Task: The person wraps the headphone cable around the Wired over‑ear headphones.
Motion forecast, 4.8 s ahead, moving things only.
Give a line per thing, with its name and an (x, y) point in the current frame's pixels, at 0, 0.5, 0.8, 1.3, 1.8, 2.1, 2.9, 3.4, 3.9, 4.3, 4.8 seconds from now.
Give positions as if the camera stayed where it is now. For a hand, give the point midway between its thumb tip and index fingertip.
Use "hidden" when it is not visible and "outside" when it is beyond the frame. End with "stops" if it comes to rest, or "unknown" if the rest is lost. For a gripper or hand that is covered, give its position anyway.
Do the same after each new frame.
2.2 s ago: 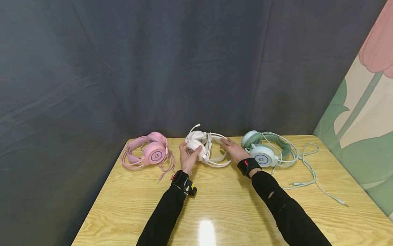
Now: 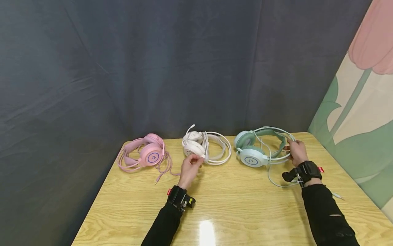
mint green wired headphones: hidden (261, 152) (261, 153) (260, 153) (260, 157) (260, 157) (263, 137) (243, 140) (238, 141) (240, 134) (239, 129)
left hand: (207, 159) (207, 159) (208, 159) (209, 160) (212, 161) (212, 161) (225, 166) (249, 174) (244, 174) (231, 167) (225, 166)

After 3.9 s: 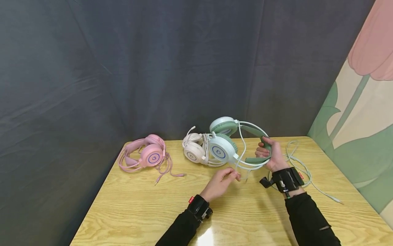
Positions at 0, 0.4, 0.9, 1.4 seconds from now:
mint green wired headphones: (238, 143) (239, 136) (238, 131) (232, 135)
left hand: (243, 175) (231, 168) (225, 168) (221, 170)
right hand: (268, 141) (271, 137) (268, 131) (261, 131)

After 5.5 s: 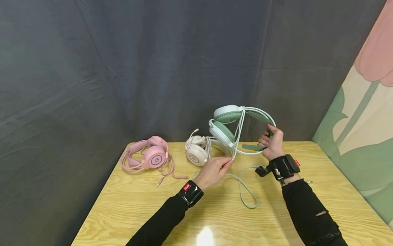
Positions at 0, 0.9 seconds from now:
left hand: (237, 164) (228, 159)

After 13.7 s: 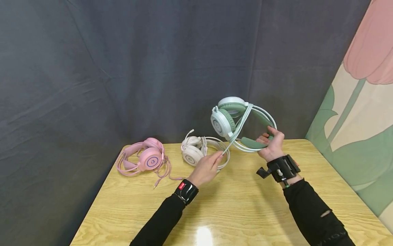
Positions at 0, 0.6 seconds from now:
left hand: (228, 157) (220, 160)

